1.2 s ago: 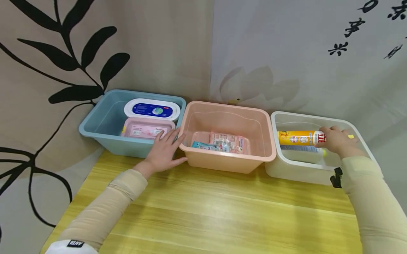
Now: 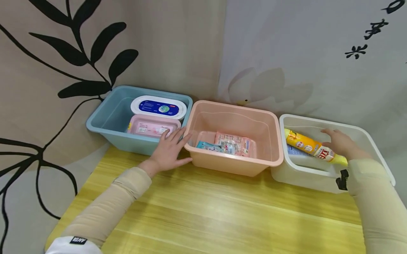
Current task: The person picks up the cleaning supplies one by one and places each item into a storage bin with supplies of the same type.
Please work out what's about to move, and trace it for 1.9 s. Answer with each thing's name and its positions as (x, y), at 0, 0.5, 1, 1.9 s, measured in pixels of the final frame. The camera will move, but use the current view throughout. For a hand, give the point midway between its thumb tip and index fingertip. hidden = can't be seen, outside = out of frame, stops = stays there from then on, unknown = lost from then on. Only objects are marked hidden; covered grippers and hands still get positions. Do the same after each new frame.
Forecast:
yellow dish soap bottle: (314, 147) (312, 149) (306, 159) hidden

